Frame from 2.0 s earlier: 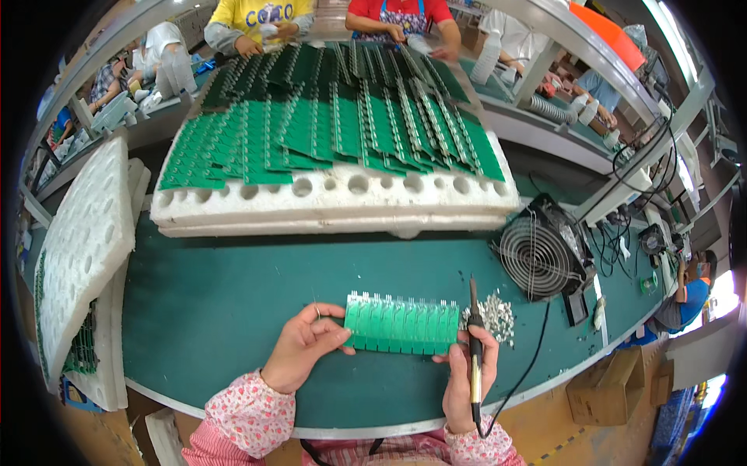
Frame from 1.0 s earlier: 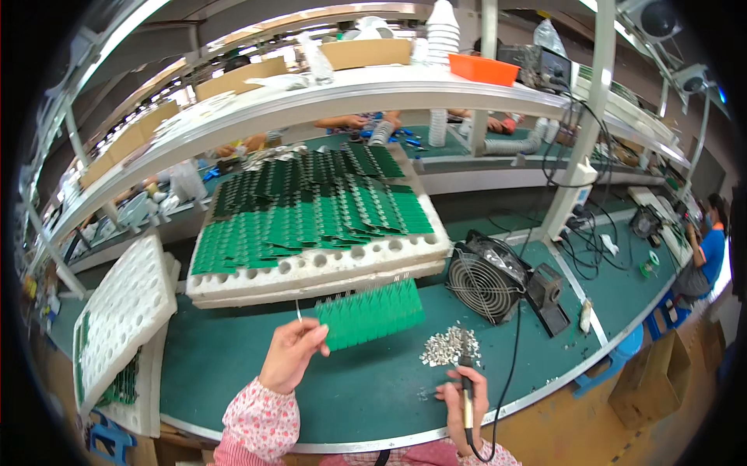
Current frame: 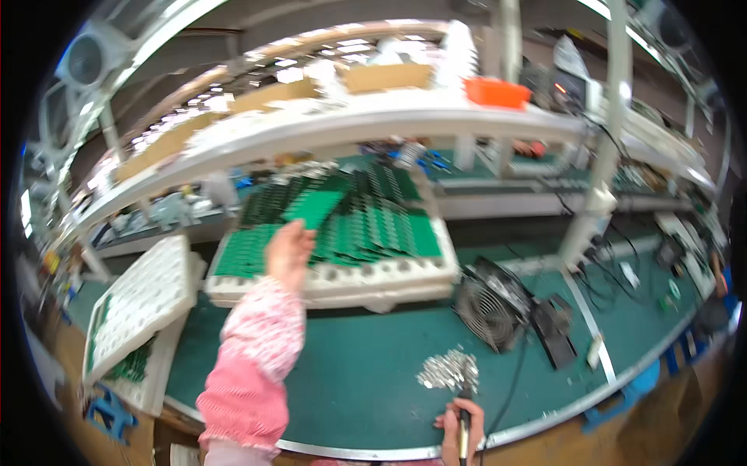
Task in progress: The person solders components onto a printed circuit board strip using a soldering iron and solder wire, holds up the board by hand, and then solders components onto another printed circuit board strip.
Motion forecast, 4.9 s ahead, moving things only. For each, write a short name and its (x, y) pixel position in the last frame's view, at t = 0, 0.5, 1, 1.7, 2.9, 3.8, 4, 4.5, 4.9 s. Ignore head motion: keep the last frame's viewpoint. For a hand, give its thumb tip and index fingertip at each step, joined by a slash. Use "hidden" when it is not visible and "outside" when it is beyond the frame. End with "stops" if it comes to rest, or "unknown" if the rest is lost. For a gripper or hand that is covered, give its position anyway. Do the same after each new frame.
green circuit board strip: (315, 206) (312, 358) (326, 373) (330, 371) (330, 373) (330, 373) (330, 373) (325, 371) (339, 370)
green circuit board strip: hidden hidden (97, 315) (97, 315) (108, 311) hidden hidden (118, 276) (131, 276)
soldering iron: (465, 419) (587, 370) (578, 332) stops
solder wire: hidden hidden (286, 381) (305, 380) hidden hidden hidden hidden hidden
left hand: (293, 223)/(296, 224) (276, 377)/(280, 375) (306, 392)/(304, 391) (316, 394)/(315, 393) (108, 320)/(105, 319) (99, 317)/(98, 308) (98, 315)/(97, 303) (103, 309)/(103, 293) (114, 309)/(116, 288)
right hand: (450, 414)/(456, 402) (590, 358)/(587, 353) (583, 330)/(575, 325) (351, 411)/(353, 399) (285, 449)/(282, 445) (276, 456)/(278, 452) (282, 459)/(279, 450) (333, 382)/(344, 361) (360, 353)/(364, 341)

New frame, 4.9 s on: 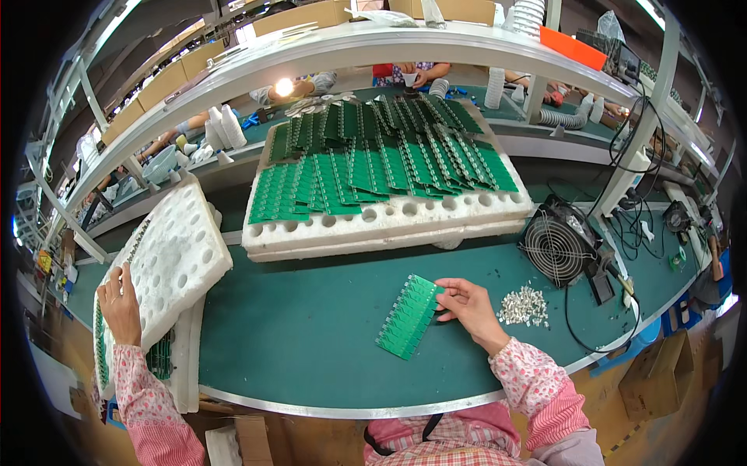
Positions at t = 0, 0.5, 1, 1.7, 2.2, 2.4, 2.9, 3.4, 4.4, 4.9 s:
green circuit board strip: (410, 317) (395, 162) (390, 161) (390, 161) (389, 154) (389, 152) (391, 162) stops
green circuit board strip: (137, 242) (187, 259) (292, 279) (463, 329) (461, 332) (464, 332) (475, 317) (469, 329) (467, 353) (465, 356)
solder wire: hidden hidden (224, 375) (365, 375) (354, 186) (356, 176) (374, 245) (393, 316) (389, 346) (372, 359)
left hand: (121, 290)/(120, 263) (157, 308)/(157, 288) (247, 319)/(252, 312) (411, 365)/(422, 350) (371, 192)/(395, 164) (370, 187)/(398, 158) (392, 221)/(397, 213) (414, 334)/(415, 328) (420, 360)/(423, 353) (404, 363)/(413, 357)
right hand: (438, 296)/(436, 282) (409, 131)/(400, 126) (405, 161)/(407, 166) (500, 338)/(492, 333) (501, 345)/(494, 339) (502, 346)/(495, 340) (511, 339)/(505, 331) (505, 349)/(502, 339) (505, 356)/(507, 350) (500, 361)/(500, 351)

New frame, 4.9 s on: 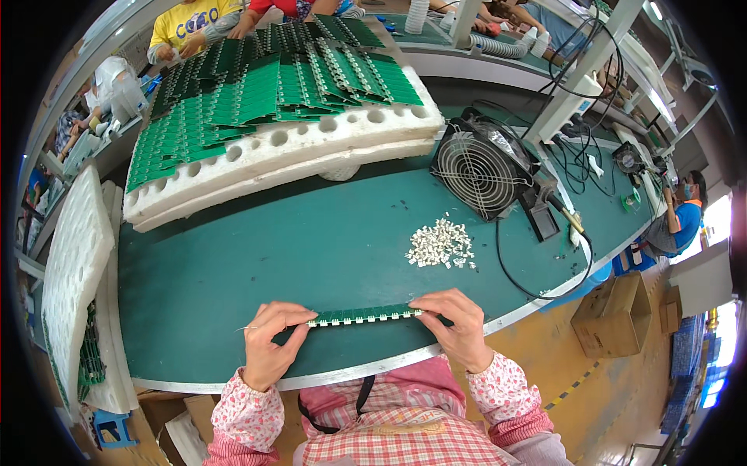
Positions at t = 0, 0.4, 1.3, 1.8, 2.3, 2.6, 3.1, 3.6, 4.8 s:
green circuit board strip: (364, 316) (361, 323) (368, 318) (368, 322) (369, 335) (369, 340) (374, 337) (362, 342) (370, 337)
soldering iron: (566, 213) (566, 213) (566, 213) (566, 213) (566, 213) (566, 213) (566, 213) (566, 213) (569, 252)
solder wire: (263, 325) (265, 329) (261, 323) (261, 330) (271, 364) (280, 391) (266, 369) hidden (335, 356)
left hand: (302, 325)/(309, 318) (299, 332)/(308, 323) (310, 326)/(314, 318) (308, 333)/(316, 325) (312, 350)/(320, 344) (312, 364)/(323, 353) (330, 363)/(343, 355) (327, 452)/(329, 436) (395, 361)/(387, 365)
right hand: (419, 315)/(416, 304) (419, 324)/(414, 314) (422, 320)/(418, 309) (426, 322)/(421, 313) (426, 331)/(419, 325) (426, 344)/(416, 330) (430, 346)/(427, 327) (372, 343)/(367, 312) (584, 246)/(571, 240)

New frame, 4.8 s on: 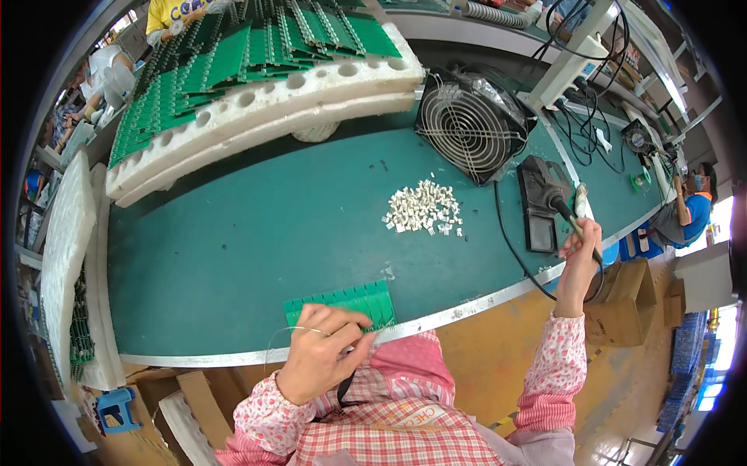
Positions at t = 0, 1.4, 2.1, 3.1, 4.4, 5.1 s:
soldering iron: (573, 224) (472, 355) (467, 349) (471, 338) (452, 355) (446, 356)
left hand: (368, 337)/(358, 341) (374, 338)/(360, 345) (372, 341)/(356, 347) (356, 337)/(342, 339) (367, 342)/(353, 347) (357, 348)/(340, 352)
right hand: (590, 218)/(575, 211) (467, 355)/(473, 345) (461, 352)/(467, 343) (466, 345)/(480, 330) (440, 359)/(460, 347) (435, 360)/(453, 348)

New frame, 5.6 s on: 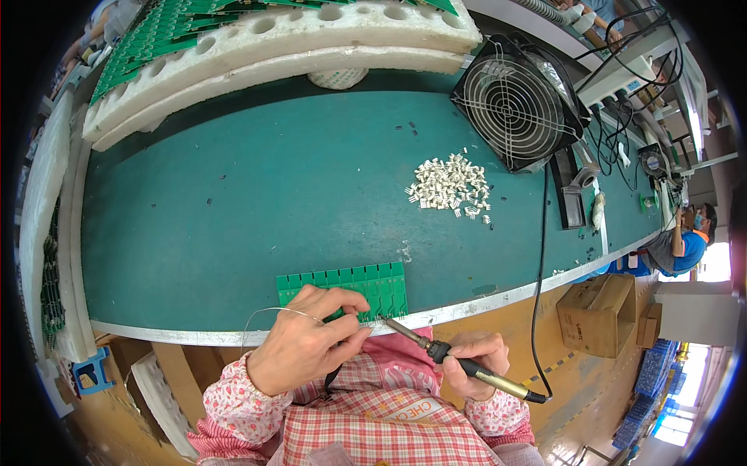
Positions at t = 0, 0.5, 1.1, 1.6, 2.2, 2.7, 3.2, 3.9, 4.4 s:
soldering iron: (460, 361) (466, 362) (453, 367) (449, 367) (450, 368) (444, 370) (439, 370) (436, 372) (429, 371)
solder wire: (286, 309) (281, 313) (281, 318) (281, 317) (282, 318) (271, 322) stops
left hand: (363, 334)/(346, 337) (357, 340)/(337, 343) (350, 334)/(334, 338) (349, 334)/(336, 336) (351, 335)/(338, 336) (342, 337)/(324, 341) unknown
right hand: (439, 359)/(458, 349) (445, 360)/(468, 349) (431, 362)/(450, 353) (427, 362)/(446, 354) (429, 364)/(449, 354) (422, 367)/(440, 356) (418, 364)/(436, 356) (413, 368)/(433, 358) (406, 366)/(426, 356)

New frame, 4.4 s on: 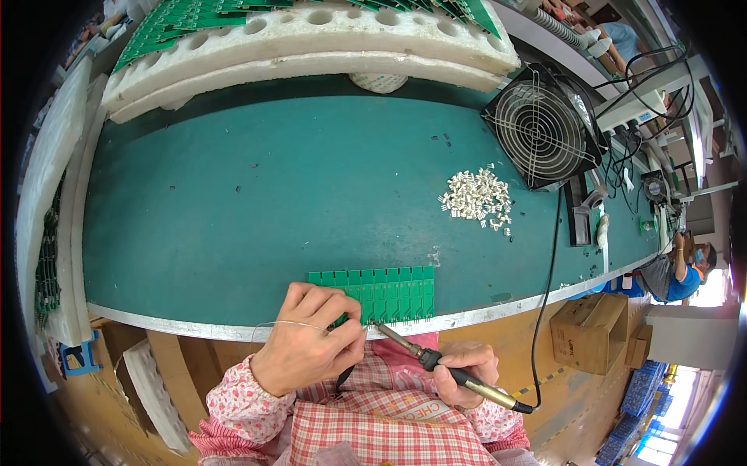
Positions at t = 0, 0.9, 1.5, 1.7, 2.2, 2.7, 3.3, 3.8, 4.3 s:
soldering iron: (451, 372) (443, 372) (444, 372) (451, 372) (433, 371) (433, 373) (427, 374) stops
solder wire: (293, 323) (282, 325) (279, 327) (277, 328) (276, 327) (274, 326) (265, 328) (269, 328) (259, 328)
left hand: (353, 334)/(349, 335) (342, 335)/(335, 336) (341, 334)/(334, 337) (335, 338)/(325, 341) (333, 334)/(326, 335) (332, 335)/(325, 335) (324, 338)/(315, 335) (326, 334)/(317, 332) (311, 336)/(305, 332)
right hand: (428, 367)/(448, 358) (420, 369)/(439, 357) (423, 369)/(441, 357) (431, 369)/(449, 357) (411, 369)/(428, 357) (413, 368)/(430, 359) (405, 371)/(421, 357) stops

